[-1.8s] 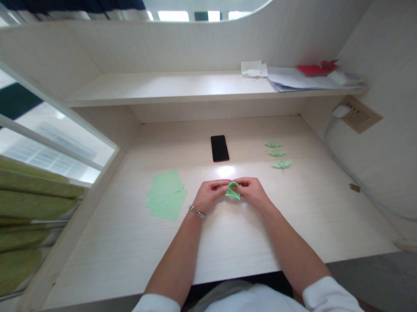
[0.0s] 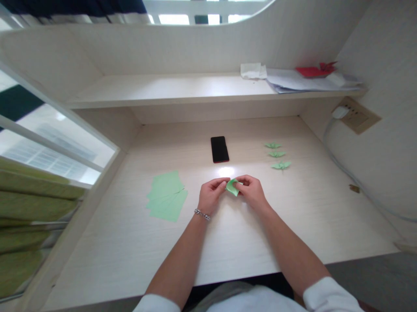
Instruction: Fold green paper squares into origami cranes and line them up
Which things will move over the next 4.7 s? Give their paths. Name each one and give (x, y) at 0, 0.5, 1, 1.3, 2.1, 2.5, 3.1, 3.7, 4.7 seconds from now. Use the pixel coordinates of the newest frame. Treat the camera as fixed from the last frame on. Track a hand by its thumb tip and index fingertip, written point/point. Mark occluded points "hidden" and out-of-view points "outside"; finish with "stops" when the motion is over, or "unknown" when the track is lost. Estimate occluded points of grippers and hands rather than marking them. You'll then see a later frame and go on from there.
left hand: (227, 184)/(228, 180) (229, 187)/(228, 180) (231, 189)/(229, 182) (231, 188)/(228, 181) (231, 184)/(228, 182) (231, 185)/(228, 181) (232, 187)/(230, 183) (235, 189)/(234, 188) (236, 190)/(235, 188)
right hand: (233, 183)/(234, 181) (232, 184)/(234, 182) (231, 186)/(232, 184) (231, 185)/(230, 183) (230, 185)/(231, 182) (229, 191)/(231, 181) (233, 185)/(231, 181) stops

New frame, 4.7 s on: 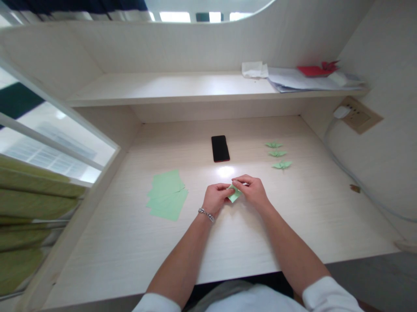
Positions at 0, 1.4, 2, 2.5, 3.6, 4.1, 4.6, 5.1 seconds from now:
partly folded green origami paper: (234, 193) (233, 193) (234, 194) (234, 193) (233, 190) (233, 191) (232, 189) (232, 184)
left hand: (237, 189)/(235, 187) (236, 188)/(235, 187) (237, 191)/(235, 189) (236, 190)/(236, 189) (233, 185)/(233, 181) (232, 188)/(232, 184) (232, 187)/(231, 181) (238, 191)/(232, 180)
right hand: (235, 183)/(232, 181) (233, 186)/(231, 182) (235, 181)/(233, 183) (235, 183)/(233, 182) (235, 185)/(233, 180) (237, 186)/(235, 183) (234, 187)/(235, 184) (236, 184)/(241, 182)

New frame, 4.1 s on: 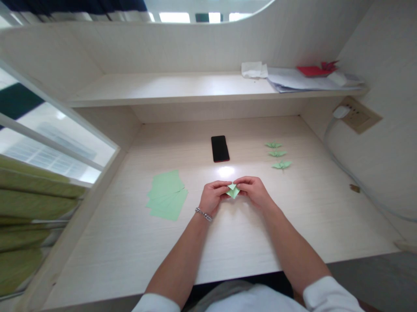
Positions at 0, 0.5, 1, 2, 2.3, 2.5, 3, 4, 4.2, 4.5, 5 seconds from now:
left hand: (231, 188)/(231, 184) (232, 188)/(230, 181) (238, 191)/(231, 180) (239, 194)/(231, 182) (234, 186)/(230, 178) (239, 192)/(232, 180) (233, 186)/(231, 188) (234, 188)/(232, 187) stops
right hand: (237, 186)/(235, 183) (234, 188)/(235, 184) (236, 184)/(241, 182) (237, 182)/(239, 176) (239, 180)/(242, 174) (238, 181)/(242, 174) (235, 185)/(236, 178) (240, 178)/(237, 184) (236, 183)/(236, 181) (236, 183)/(235, 180) (235, 183)/(233, 176)

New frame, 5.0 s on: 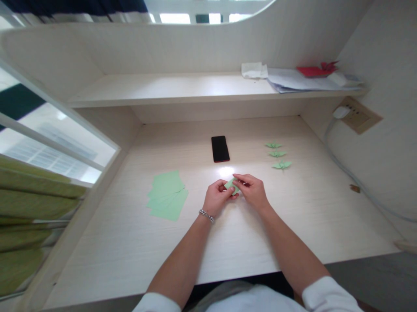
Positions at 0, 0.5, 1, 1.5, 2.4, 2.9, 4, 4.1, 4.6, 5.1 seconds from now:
left hand: (235, 189)/(231, 188) (235, 188)/(231, 187) (235, 187)/(231, 185) (234, 187)/(230, 181) (235, 189)/(230, 178) (231, 192)/(232, 178) (230, 183)/(232, 181) (231, 183)/(232, 181) (230, 182)/(232, 181) (230, 182)/(230, 178)
right hand: (236, 183)/(233, 176) (236, 183)/(232, 176) (236, 182)/(232, 175) (236, 182)/(233, 175) (235, 188)/(231, 185) (242, 187)/(233, 184) (233, 189)/(230, 185) (233, 189)/(230, 187) (245, 177)/(239, 178) (237, 181)/(238, 179)

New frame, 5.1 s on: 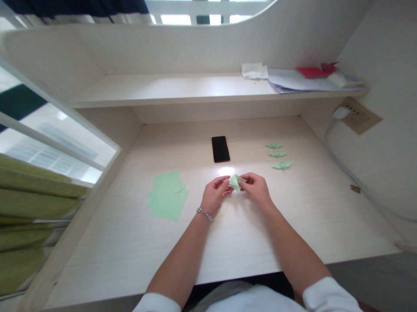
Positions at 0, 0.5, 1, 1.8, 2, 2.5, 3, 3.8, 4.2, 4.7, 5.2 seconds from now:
partly folded green origami paper: (235, 182) (229, 184) (229, 184) (230, 187) (230, 186) (229, 186) (227, 186) (227, 188) stops
right hand: (237, 181)/(238, 179) (234, 185)/(231, 181) (233, 186)/(230, 183) (234, 187)/(231, 183) (232, 187)/(231, 182) (233, 185)/(232, 183) (230, 187)/(230, 185) (231, 184)/(231, 188) (232, 186)/(230, 182) (230, 190)/(229, 183) (234, 182)/(231, 182)

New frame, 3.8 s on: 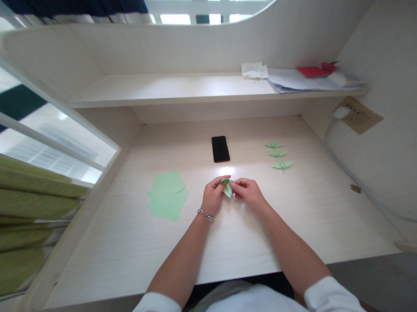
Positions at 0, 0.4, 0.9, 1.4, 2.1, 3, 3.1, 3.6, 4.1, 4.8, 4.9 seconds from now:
partly folded green origami paper: (227, 188) (229, 189) (228, 190) (229, 189) (230, 192) (229, 186) (229, 187) (229, 187) (229, 187) (221, 181) (221, 181)
left hand: (227, 183)/(230, 178) (231, 186)/(230, 180) (231, 188)/(231, 182) (231, 185)/(231, 183) (234, 190)/(233, 184) (235, 191)/(232, 179) (234, 192)/(232, 179) (235, 193)/(232, 178) (237, 194)/(232, 178) (227, 183)/(219, 173) (227, 183)/(218, 173)

